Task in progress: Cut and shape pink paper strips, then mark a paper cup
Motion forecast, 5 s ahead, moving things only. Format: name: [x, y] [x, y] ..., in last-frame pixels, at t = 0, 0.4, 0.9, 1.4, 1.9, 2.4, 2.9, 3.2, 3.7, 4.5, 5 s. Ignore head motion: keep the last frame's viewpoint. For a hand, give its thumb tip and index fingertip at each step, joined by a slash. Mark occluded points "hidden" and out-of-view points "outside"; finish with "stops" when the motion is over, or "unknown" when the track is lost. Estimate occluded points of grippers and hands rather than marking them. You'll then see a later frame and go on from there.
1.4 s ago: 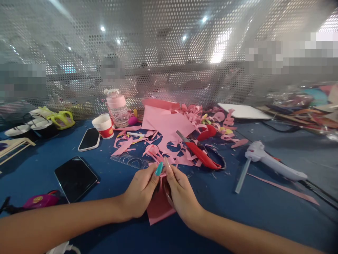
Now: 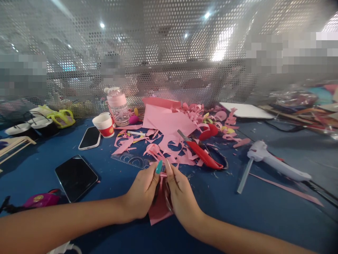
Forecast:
pink paper strip: [163, 174] [163, 175] [163, 175] [164, 177] [161, 172] [159, 170] [161, 177] [161, 179] [161, 175] [159, 164] [158, 161]
left hand: [161, 168]/[165, 175] [161, 169]/[165, 177] [160, 170]/[166, 175] [161, 173]/[165, 181] [159, 167]/[159, 178] [159, 163]/[167, 165] [158, 170]/[165, 170] [160, 172]/[166, 177] [158, 172]/[164, 175] [157, 166]/[161, 159] [148, 154]/[147, 152]
right hand: [164, 166]/[155, 168] [164, 166]/[155, 167] [164, 166]/[156, 172] [165, 169]/[158, 181] [164, 167]/[163, 179] [162, 165]/[161, 178] [163, 170]/[161, 183] [163, 172]/[162, 187] [166, 170]/[165, 185] [178, 155]/[173, 167] [176, 158]/[174, 151]

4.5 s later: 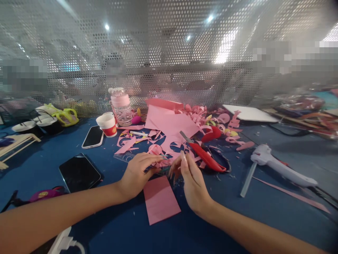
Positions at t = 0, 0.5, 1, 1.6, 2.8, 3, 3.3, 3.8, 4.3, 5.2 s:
pink paper strip: [162, 165] [161, 161] [167, 158] [168, 160] [170, 159] [171, 157] [172, 155] [167, 163] [171, 153] [170, 154]
left hand: [160, 166]/[164, 160] [151, 154]/[150, 153] [145, 154]/[148, 146] [147, 159]/[151, 150] [152, 162]/[159, 152] [152, 163]/[159, 152] [154, 163]/[159, 151] [153, 157]/[150, 148] [150, 154]/[146, 154] [158, 162]/[152, 161]
right hand: [182, 157]/[176, 168] [179, 159]/[177, 152] [166, 174]/[163, 162] [169, 166]/[173, 160] [176, 164]/[172, 157] [177, 163]/[173, 154] [178, 161]/[176, 158] [178, 175]/[166, 171] [180, 168]/[175, 167] [175, 169]/[168, 163]

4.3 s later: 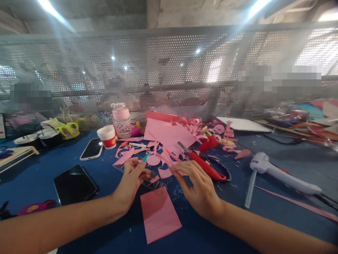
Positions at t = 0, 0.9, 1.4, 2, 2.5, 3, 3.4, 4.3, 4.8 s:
pink paper strip: [167, 158] [166, 160] [170, 188] [164, 177] [168, 181] [166, 174] [161, 162] [163, 160] [174, 175]
left hand: [147, 160]/[143, 161] [154, 167]/[149, 167] [166, 211]/[163, 215] [165, 199]/[163, 200] [168, 202]/[165, 205] [165, 191]/[161, 194] [159, 178]/[160, 180] [163, 186]/[160, 187] [161, 184]/[159, 193]
right hand: [176, 173]/[171, 170] [172, 175]/[164, 168] [175, 163]/[178, 154] [172, 166]/[167, 168] [174, 159]/[171, 166] [174, 161]/[171, 160] [173, 161]/[172, 165] [176, 160]/[172, 167] [169, 166]/[168, 170]

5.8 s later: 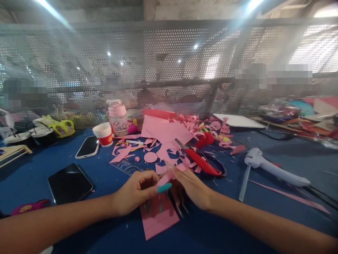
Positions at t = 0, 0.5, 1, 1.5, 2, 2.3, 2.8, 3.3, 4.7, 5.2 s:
pink paper strip: [167, 178] [165, 167] [154, 154] [161, 153] [167, 164] [166, 163] [162, 177] [158, 174] [151, 167] [160, 175]
left hand: [164, 187]/[159, 190] [160, 174]/[154, 179] [153, 164]/[150, 171] [154, 167]/[153, 175] [159, 172]/[157, 180] [157, 170]/[153, 181] [158, 170]/[152, 183] [158, 171]/[156, 183] [137, 156]/[136, 155] [157, 181]/[160, 178]
right hand: [167, 164]/[169, 188] [171, 156]/[174, 177] [169, 159]/[168, 168] [167, 159]/[171, 174] [160, 177]/[165, 184] [160, 180]/[167, 169] [162, 185]/[158, 163] [165, 180]/[160, 172] [158, 185]/[158, 171] [167, 186]/[156, 179]

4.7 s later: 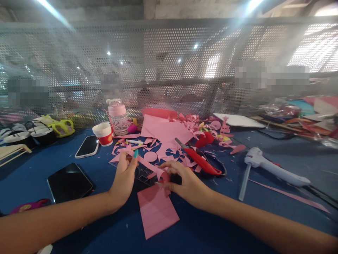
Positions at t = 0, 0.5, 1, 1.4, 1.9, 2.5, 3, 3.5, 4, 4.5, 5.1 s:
pink paper strip: [151, 167] [160, 175] [165, 178] [168, 171] [165, 165] [163, 172] [162, 171] [160, 171] [162, 171] [164, 170] [162, 177]
left hand: [137, 155]/[136, 155] [157, 180]/[160, 177] [153, 180]/[155, 187] [153, 177]/[164, 168] [151, 173]/[157, 162] [163, 175]/[162, 176] [163, 176]/[162, 173] [161, 174]/[163, 171] [165, 177]/[165, 172] [162, 174]/[161, 185] [162, 180]/[157, 195]
right hand: [158, 184]/[158, 170] [167, 186]/[156, 178] [163, 184]/[165, 158] [164, 168]/[168, 156] [169, 161]/[177, 153] [167, 171]/[167, 160] [165, 172]/[168, 186] [165, 168]/[169, 186] [166, 166]/[169, 186] [170, 162]/[171, 177] [167, 165]/[169, 183]

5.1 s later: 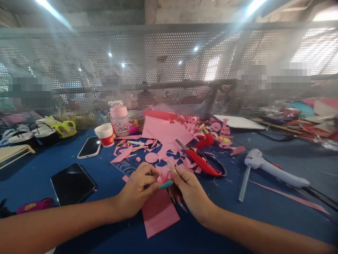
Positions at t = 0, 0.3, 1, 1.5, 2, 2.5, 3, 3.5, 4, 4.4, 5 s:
left hand: [163, 180]/[159, 195] [162, 177]/[161, 186] [167, 182]/[164, 189] [169, 184]/[166, 188] [166, 181]/[164, 190] [165, 179]/[161, 188] [166, 180]/[165, 183] [164, 179]/[160, 189] [163, 176]/[166, 189] [159, 174]/[158, 185] [158, 171]/[158, 182]
right hand: [168, 165]/[170, 184] [168, 166]/[171, 186] [165, 170]/[166, 190] [163, 173]/[164, 193] [164, 174]/[166, 193] [164, 173]/[167, 195] [164, 171]/[166, 192] [168, 169]/[168, 186] [163, 174]/[163, 192] [163, 172]/[162, 196] [160, 173]/[161, 196]

